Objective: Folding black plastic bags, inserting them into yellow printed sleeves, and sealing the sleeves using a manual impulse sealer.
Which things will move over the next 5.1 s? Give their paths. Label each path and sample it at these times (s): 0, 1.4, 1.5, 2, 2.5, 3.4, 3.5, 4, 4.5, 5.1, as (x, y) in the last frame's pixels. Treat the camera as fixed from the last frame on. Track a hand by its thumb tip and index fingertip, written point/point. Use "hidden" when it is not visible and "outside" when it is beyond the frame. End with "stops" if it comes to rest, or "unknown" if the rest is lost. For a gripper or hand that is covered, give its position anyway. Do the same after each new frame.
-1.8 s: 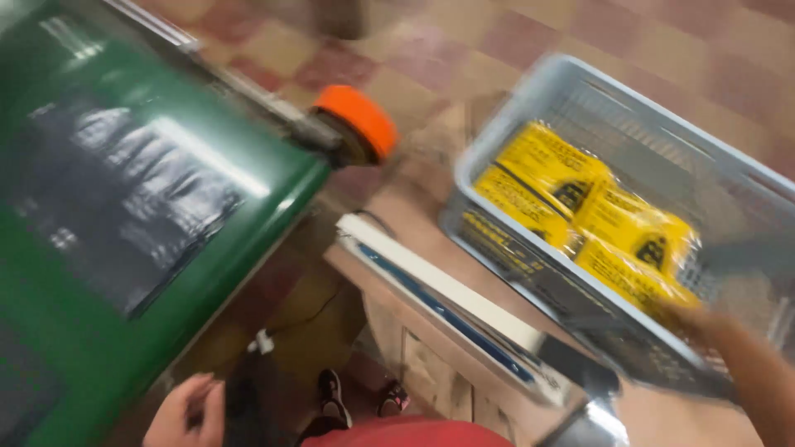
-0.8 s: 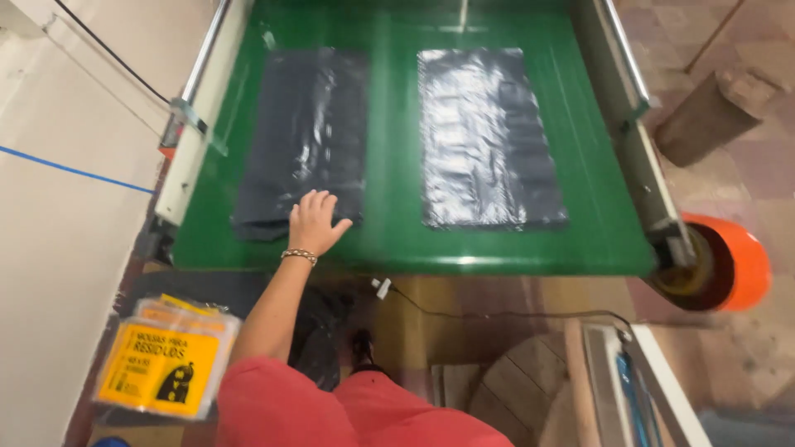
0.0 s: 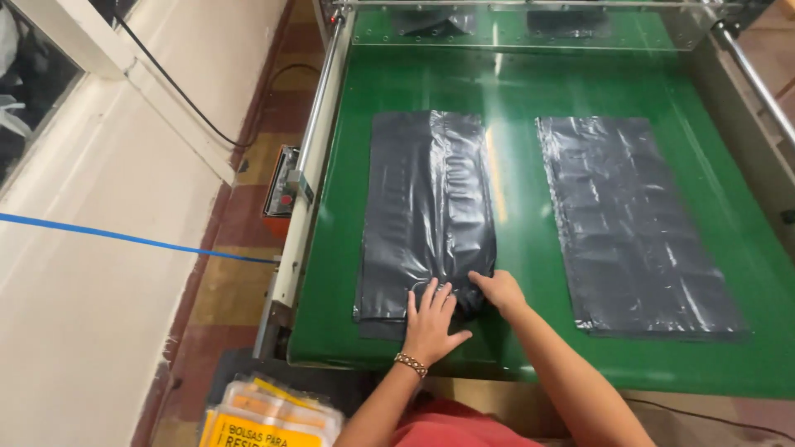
stack of black plastic bags: (426, 217) (460, 221) (459, 223) (459, 220) (461, 243) (462, 243) (462, 245) (471, 296) (473, 280) (445, 286)
stack of black plastic bags: (631, 223) (631, 223) (631, 223) (631, 223) (631, 223) (631, 223) (631, 223) (631, 223) (631, 223) (611, 227)
left hand: (469, 337)/(455, 296) (406, 230)/(398, 226) (401, 231)/(394, 227) (397, 227)/(394, 226) (387, 227)/(389, 230) (435, 271)/(422, 233) (421, 286)/(410, 247) (449, 285)/(446, 292) (437, 266)/(425, 265) (622, 352)/(619, 304)
right hand: (469, 272)/(480, 286) (492, 194)/(525, 182) (491, 194)/(518, 185) (496, 191)/(505, 186) (507, 236)/(511, 233) (490, 243)/(502, 216) (494, 247)/(505, 220) (471, 342)/(463, 332) (506, 307)/(499, 302) (679, 314)/(707, 322)

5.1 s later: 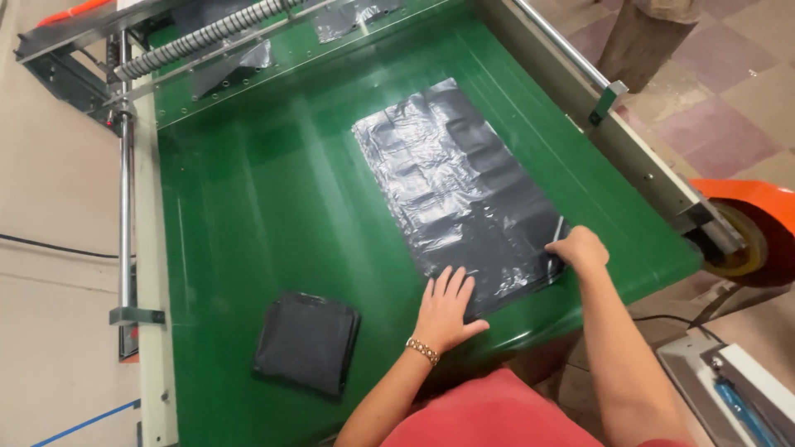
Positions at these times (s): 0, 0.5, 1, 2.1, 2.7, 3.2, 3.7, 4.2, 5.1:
stack of black plastic bags: (457, 196) (462, 194) (469, 239) (465, 248) (479, 265) (478, 260) (487, 277) (509, 267) hidden
left hand: (487, 327)/(470, 281) (477, 310)/(462, 281) (429, 266)/(419, 260) (405, 261)/(400, 260) (395, 262)/(391, 252) (465, 283)/(436, 253) (498, 317)/(496, 322) (468, 244)/(450, 249) outside
right hand: (546, 249)/(574, 242) (549, 217)/(567, 187) (552, 195)/(543, 215) (486, 181)/(479, 169) (551, 218)/(536, 223) (499, 228)/(497, 200) (504, 334)/(482, 321) (559, 276)/(557, 276) unknown

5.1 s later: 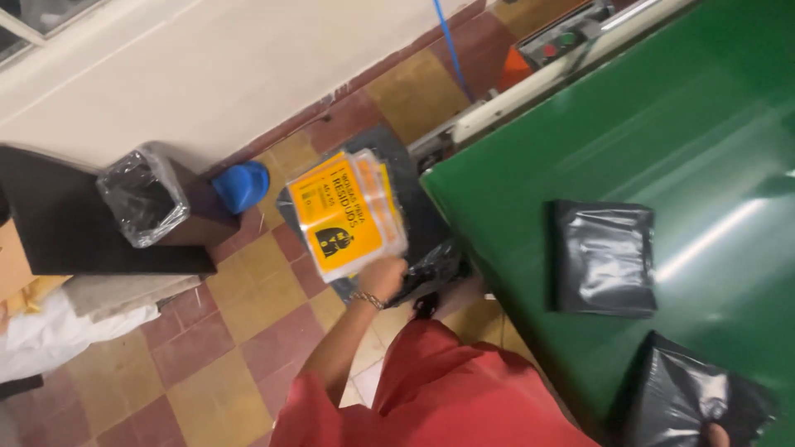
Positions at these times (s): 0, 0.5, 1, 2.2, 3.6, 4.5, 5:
stack of black plastic bags: hidden hidden hidden outside (640, 407) (616, 430) outside
yellow printed sleeve: (335, 217) (330, 210) (305, 131) (750, 346) (735, 344) (683, 383) outside
left hand: (402, 275)/(402, 277) (359, 243)/(357, 245) (316, 144)/(313, 145) (715, 396)/(696, 390) (661, 344)/(653, 330) (598, 372)/(602, 375) (676, 432)/(685, 422)

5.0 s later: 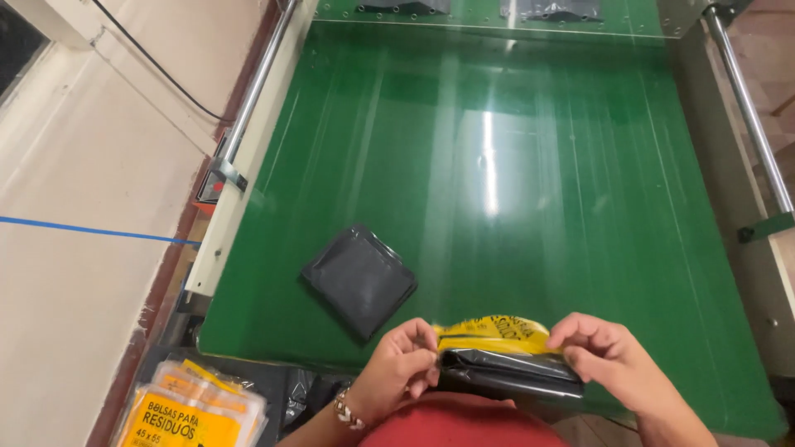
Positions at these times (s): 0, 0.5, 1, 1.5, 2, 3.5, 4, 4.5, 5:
stack of black plastic bags: (359, 281) (359, 281) (383, 282) (391, 292) (398, 284) (457, 369) (422, 333) (392, 347) (388, 346)
yellow printed sleeve: (497, 338) (507, 295) (519, 282) stops
yellow printed sleeve: (184, 420) (184, 420) (184, 420) (184, 420) (170, 439) (356, 248) (350, 245) (352, 248) (364, 249)
left hand: (438, 362)/(432, 351) (431, 329)/(432, 320) (359, 249)/(354, 238) (274, 368)/(273, 367) (228, 446)/(223, 446) (394, 304)/(390, 290) (379, 274)/(375, 279) (402, 278)/(396, 278) (409, 283)/(406, 285)
right hand: (566, 352)/(552, 351) (604, 284)/(595, 269) (458, 295)/(463, 273) (389, 284)/(397, 271) (392, 283)/(398, 272) (471, 362)/(470, 342) (438, 338)/(442, 322) (397, 331)/(403, 312) (399, 321)/(408, 308)

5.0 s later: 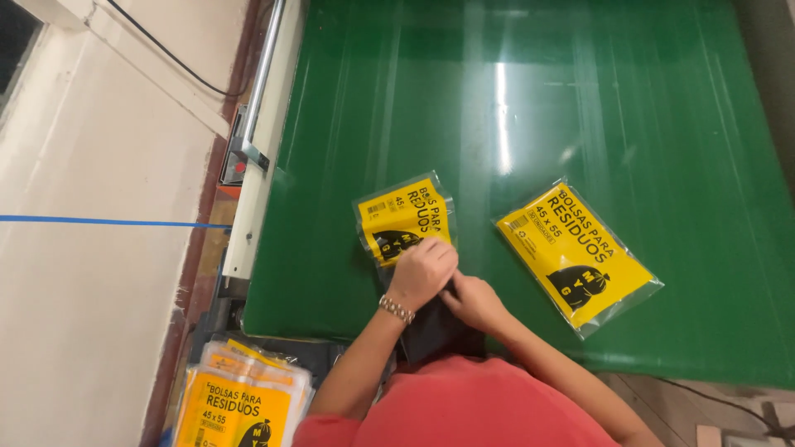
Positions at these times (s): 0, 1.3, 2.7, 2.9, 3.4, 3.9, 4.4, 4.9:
stack of black plastic bags: (432, 320) (447, 342) hidden hidden hidden hidden hidden hidden
yellow printed sleeve: (405, 226) (439, 286) outside outside outside outside outside outside
left hand: (455, 259)/(451, 261) (398, 337)/(390, 335) outside outside outside outside outside outside
right hand: (444, 296)/(451, 283) (494, 317)/(499, 324) outside outside outside outside outside outside

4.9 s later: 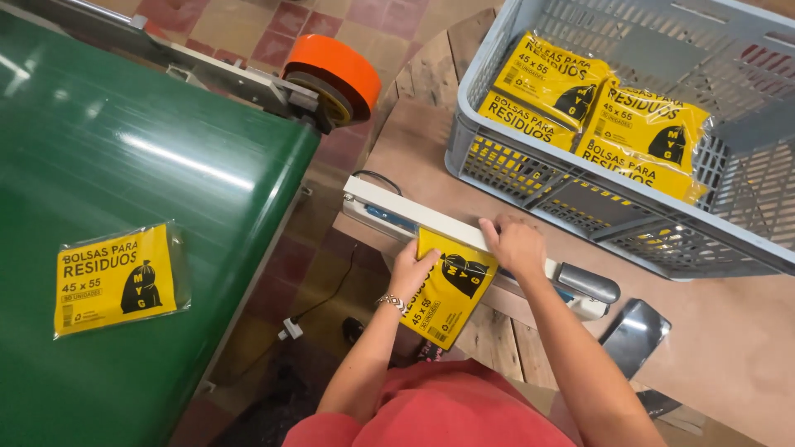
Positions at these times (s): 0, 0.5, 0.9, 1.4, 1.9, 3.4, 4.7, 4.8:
yellow printed sleeve: (118, 279) (118, 279) (118, 279) (118, 279) (118, 279) (109, 285) (384, 344) (395, 351)
yellow printed sleeve: (448, 288) (450, 287) (449, 286) (450, 286) (444, 294) (399, 250) (539, 119) (539, 119)
white manual impulse sealer: (478, 243) (478, 245) (478, 245) (479, 244) (478, 240) (469, 257) stops
left hand: (444, 252)/(439, 247) (451, 261)/(437, 245) (451, 262)/(435, 244) (450, 260)/(437, 244) (448, 261)/(435, 246) (147, 244)/(150, 236) (334, 316)/(332, 323) (355, 317)/(351, 325)
right hand: (483, 219)/(496, 233) (484, 221)/(499, 235) (485, 221)/(499, 236) (484, 220)/(498, 236) (482, 218)/(494, 230) (457, 255)/(467, 245) (400, 351)/(403, 324) (422, 345)/(425, 327)

